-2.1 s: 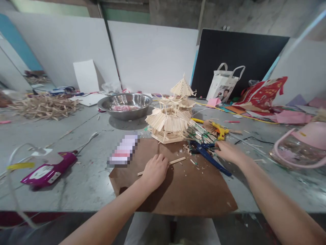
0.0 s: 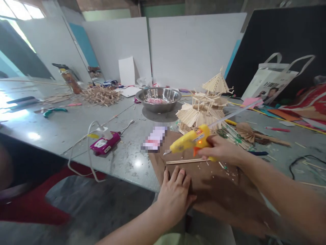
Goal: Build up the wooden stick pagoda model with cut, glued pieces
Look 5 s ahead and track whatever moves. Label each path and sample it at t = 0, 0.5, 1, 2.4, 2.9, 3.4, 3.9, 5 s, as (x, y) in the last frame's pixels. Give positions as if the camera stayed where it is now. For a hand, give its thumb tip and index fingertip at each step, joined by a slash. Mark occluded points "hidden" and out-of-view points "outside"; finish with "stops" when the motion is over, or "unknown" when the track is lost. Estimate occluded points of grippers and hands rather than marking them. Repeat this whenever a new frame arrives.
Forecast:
yellow hot glue gun: (194, 140) (178, 144) (173, 150) (187, 145) (190, 145) (191, 145) (195, 144) (265, 127)
brown work mat: (206, 180) (205, 185) (205, 184) (199, 182) (196, 175) stops
left hand: (196, 196)/(191, 177) (195, 196)/(189, 174) (195, 195)/(189, 173) (166, 183)/(162, 170) (161, 187)/(159, 170) (155, 190)/(149, 171) (147, 188)/(149, 171) (221, 158)/(214, 156)
right hand: (198, 153)/(194, 152) (180, 156)/(176, 153) (176, 159)/(171, 154) (187, 153)/(185, 151) (190, 154)/(187, 152) (191, 154)/(191, 156) (195, 152)/(193, 152) (253, 132)/(254, 137)

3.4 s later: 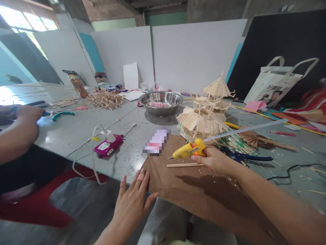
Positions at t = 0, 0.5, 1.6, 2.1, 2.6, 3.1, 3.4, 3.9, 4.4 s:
yellow hot glue gun: (191, 149) (195, 148) (266, 134) (257, 135) (262, 137) stops
blue ratchet cutter: (239, 157) (239, 157) (239, 157) (239, 157) (239, 157) (239, 157) (239, 157) (239, 156) (247, 141)
thin wooden stick: (185, 164) (185, 164) (185, 164) (185, 164) (185, 164) (188, 166) (200, 161) (227, 138) (228, 127)
left hand: (155, 194)/(150, 174) (147, 192)/(150, 175) (222, 162)/(215, 160) (213, 151)/(215, 150) (205, 92)/(207, 92) (221, 121)/(220, 123) (223, 139)/(218, 140) (224, 133)/(222, 138) (228, 126)/(229, 131)
right hand: (192, 158)/(192, 160) (196, 156)/(194, 156) (256, 137)/(257, 141) (254, 130)/(254, 135) unknown

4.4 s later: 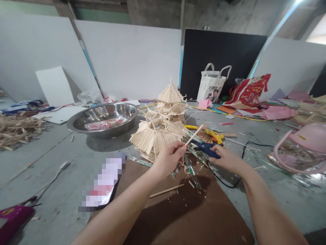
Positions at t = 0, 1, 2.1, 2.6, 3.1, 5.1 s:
blue ratchet cutter: (208, 149) (214, 140) (210, 141) (210, 141) (210, 140) (210, 147)
thin wooden stick: (190, 140) (143, 117) (98, 144) (97, 144) (96, 145) (120, 134)
left hand: (187, 147)/(189, 150) (131, 126)/(141, 120) (138, 120)/(137, 125) (139, 120)/(138, 125) (139, 120)/(139, 126) (130, 130)/(132, 137)
right hand: (211, 158)/(212, 154) (210, 151)/(217, 162) (207, 152)/(211, 157) (207, 153)/(212, 160) (207, 153)/(213, 159) (210, 147)/(212, 155)

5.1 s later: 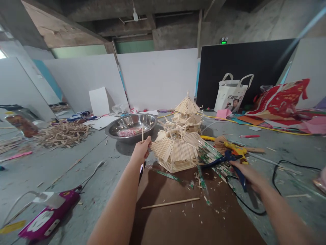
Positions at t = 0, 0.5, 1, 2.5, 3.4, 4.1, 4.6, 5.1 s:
blue ratchet cutter: (230, 160) (233, 167) stops
large stick pagoda roof tier: (176, 148) (176, 149) (175, 140) (185, 144) stops
thin wooden stick: (143, 140) (147, 144) (146, 142) (151, 147) (184, 182) (176, 192) (179, 177) (179, 178)
left hand: (152, 137)/(153, 143) (155, 142)/(153, 147) (156, 143)/(154, 144) (155, 150)/(154, 157) (179, 191)/(180, 191) (174, 199)/(179, 202) (173, 186)/(172, 191) (172, 186)/(176, 190)
right hand: (229, 160)/(232, 169) (200, 146)/(201, 151) (192, 147)/(193, 145) (199, 161)/(200, 156) (194, 194)/(190, 191) (183, 178)/(184, 183) (178, 180)/(179, 180) (181, 179)/(182, 180)

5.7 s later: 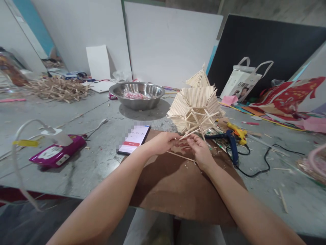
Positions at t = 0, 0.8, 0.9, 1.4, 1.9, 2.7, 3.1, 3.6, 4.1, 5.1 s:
left hand: (178, 142)/(183, 144) (179, 142)/(182, 144) (180, 142)/(183, 143) (179, 142)/(186, 140) (183, 143)/(187, 142) (185, 140)/(188, 140) (185, 140)/(188, 141) (185, 140)/(185, 144) (185, 141)/(187, 142) (185, 138)/(181, 148)

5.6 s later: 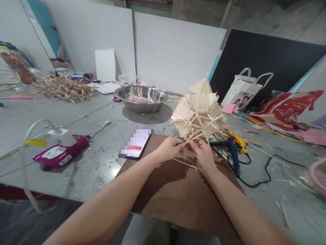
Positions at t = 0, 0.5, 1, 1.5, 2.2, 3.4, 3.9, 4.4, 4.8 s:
thin wooden stick: (188, 141) (188, 141) (188, 141) (176, 127) (170, 125) stops
left hand: (188, 145)/(184, 155) (188, 145)/(184, 154) (187, 145)/(183, 154) (177, 130)/(180, 134) (170, 128)/(173, 132) (168, 128)/(170, 133) (168, 128)/(170, 132) (168, 128)/(170, 133) (168, 128)/(169, 135)
right hand: (190, 141)/(188, 138) (190, 141)/(189, 139) (191, 141)/(189, 138) (188, 144)/(188, 143) (212, 162)/(201, 150) unknown

